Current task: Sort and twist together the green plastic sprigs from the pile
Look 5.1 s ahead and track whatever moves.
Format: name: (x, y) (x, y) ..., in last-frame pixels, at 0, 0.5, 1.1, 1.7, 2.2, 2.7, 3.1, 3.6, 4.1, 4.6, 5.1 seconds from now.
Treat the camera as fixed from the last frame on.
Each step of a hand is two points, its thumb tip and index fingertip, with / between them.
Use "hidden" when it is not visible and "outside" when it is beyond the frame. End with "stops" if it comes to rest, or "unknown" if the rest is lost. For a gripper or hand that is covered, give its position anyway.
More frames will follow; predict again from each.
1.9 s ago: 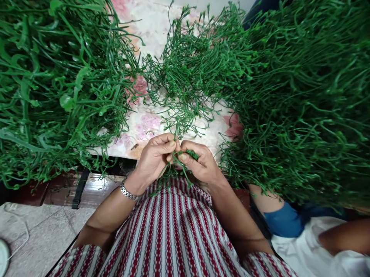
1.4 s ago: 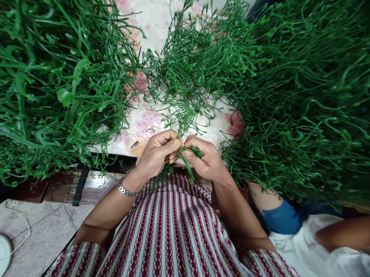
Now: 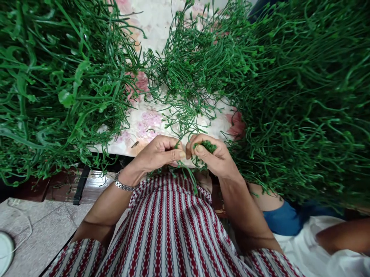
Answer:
green sprig stem: (178, 154) (175, 144) (180, 143) (165, 128) (175, 137) (173, 129) (169, 138) hidden hidden hidden hidden
bunch of green sprig pieces: (206, 147) (193, 151) (193, 165) (249, 185) hidden hidden hidden hidden hidden hidden hidden
branched green sprig: hidden hidden hidden (166, 171) (166, 171) (166, 171) (166, 171) (174, 168) (170, 157) (165, 156) (170, 157)
left hand: (190, 153)/(177, 160) (186, 141)/(176, 151) (188, 138)/(179, 149) (182, 125)/(175, 134) (186, 137)/(182, 143) (187, 121)/(181, 136) (165, 71)/(182, 106) (167, 108)/(177, 110) (175, 153)/(168, 136) (165, 151)/(162, 141) (174, 152)/(171, 147)
right hand: (191, 152)/(190, 156) (178, 155)/(181, 146) (183, 160)/(186, 167) (237, 172)/(237, 167) (283, 141)/(323, 113) unknown

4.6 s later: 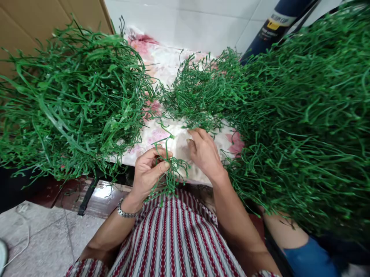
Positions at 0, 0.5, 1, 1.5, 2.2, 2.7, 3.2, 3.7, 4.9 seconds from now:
branched green sprig: (169, 168) (174, 168) (177, 172) (181, 175) (180, 170) (178, 172) (177, 172) (176, 170) (171, 169)
left hand: (170, 162)/(168, 154) (177, 164)/(174, 159) (180, 167)/(179, 163) (189, 178)/(184, 175) (186, 172)/(181, 173) (185, 171)/(187, 172) (181, 169)/(181, 175) (182, 171)/(183, 172) (174, 158)/(189, 159)
right hand: (188, 142)/(184, 134) (183, 174)/(181, 167) (193, 166)/(190, 168) (191, 170)/(188, 170) (189, 171)/(188, 170) (186, 171)/(179, 161) (187, 170)/(183, 168) (189, 170)/(182, 167) (176, 169)/(173, 162)

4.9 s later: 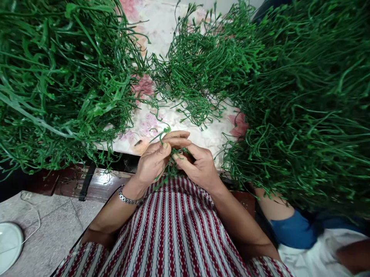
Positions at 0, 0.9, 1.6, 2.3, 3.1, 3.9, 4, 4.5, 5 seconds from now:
branched green sprig: (169, 155) (174, 154) (171, 164) (175, 155) (172, 155) (172, 160) (172, 161) (175, 161) (177, 156)
bunch of green sprig pieces: hidden (184, 154) (185, 160) (191, 151) (186, 151) (191, 152) (191, 153) (192, 158) (194, 151)
left hand: (170, 143)/(189, 143) (176, 153)/(181, 155) (178, 153)/(176, 156) (181, 145)/(181, 139) (181, 142)/(177, 144) (184, 145)/(179, 146) (184, 146)/(180, 147) (186, 146)/(183, 148) (188, 145)/(185, 146)
right hand: (174, 156)/(171, 147) (176, 160)/(182, 163) (177, 165)/(178, 169) (180, 151)/(190, 159) (178, 153)/(188, 162) (186, 153)/(187, 162) (186, 154)/(188, 163) (185, 160)/(182, 167) (188, 152)/(189, 161)

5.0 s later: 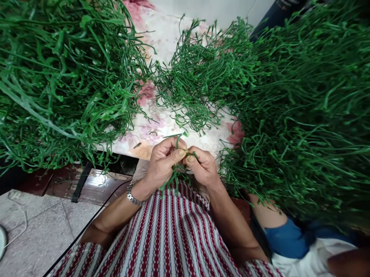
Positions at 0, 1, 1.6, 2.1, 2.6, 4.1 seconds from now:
branched green sprig: (176, 160) (162, 158) (179, 156) (180, 159) (179, 157) (175, 159)
bunch of green sprig pieces: (193, 155) (209, 180) (198, 154) (194, 158) (191, 158) (203, 157)
left hand: (187, 150)/(184, 151) (175, 142)/(167, 146) (188, 144)/(185, 144) (186, 144)/(185, 141) (182, 151)/(180, 158) (186, 149)/(179, 156)
right hand: (187, 157)/(187, 165) (201, 175)/(197, 184) (187, 155)/(188, 155) (184, 159)/(186, 162) (182, 158)/(185, 163) (195, 159)/(194, 165)

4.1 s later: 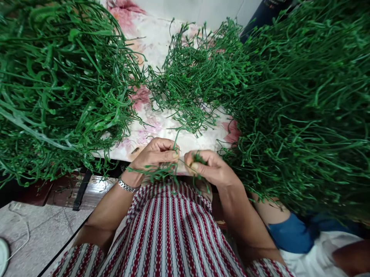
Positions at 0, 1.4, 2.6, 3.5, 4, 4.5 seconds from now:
branched green sprig: (171, 163) (182, 150) (188, 152) (176, 148) (180, 149) (164, 160)
bunch of green sprig pieces: (198, 159) (197, 141) (221, 142) (192, 151) (192, 154) (201, 152)
left hand: (182, 153)/(176, 160) (183, 131)/(180, 137) (187, 126)/(187, 132) (183, 139)/(182, 136) (182, 150)/(181, 156) (180, 155)/(176, 162)
right hand: (191, 163)/(190, 168) (184, 140)/(189, 148) (211, 138)/(205, 137) (183, 151)/(180, 151) (196, 156)/(187, 153) (192, 156)/(190, 164)

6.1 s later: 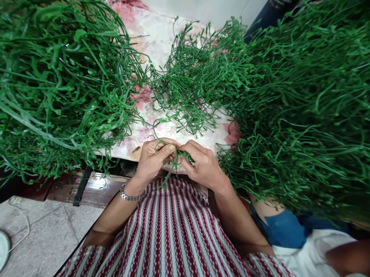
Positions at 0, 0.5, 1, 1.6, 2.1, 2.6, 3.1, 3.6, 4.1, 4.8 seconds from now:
branched green sprig: (172, 155) (171, 156) (169, 150) (175, 152) (170, 159) (171, 150) (175, 141) (152, 127) (185, 152) hidden
bunch of green sprig pieces: (187, 157) (189, 155) (186, 156) (187, 159) (191, 161) (205, 150) (192, 155) (190, 162) (247, 162) (242, 159)
left hand: (177, 145)/(179, 144) (180, 153)/(175, 151) (177, 152)/(177, 152) (174, 155)/(177, 159) (182, 164)/(176, 167) (183, 150)/(181, 150) (188, 140)/(185, 139) (172, 124)/(166, 127) (200, 161)/(194, 163) unknown
right hand: (184, 157)/(178, 154) (180, 155)/(178, 152) (187, 157)/(179, 153) (179, 161)/(179, 157) (180, 167)/(183, 172) (195, 151)/(193, 156) (179, 152)/(180, 147) (181, 159)/(183, 165) (228, 156)/(226, 157) (228, 147)/(223, 149)

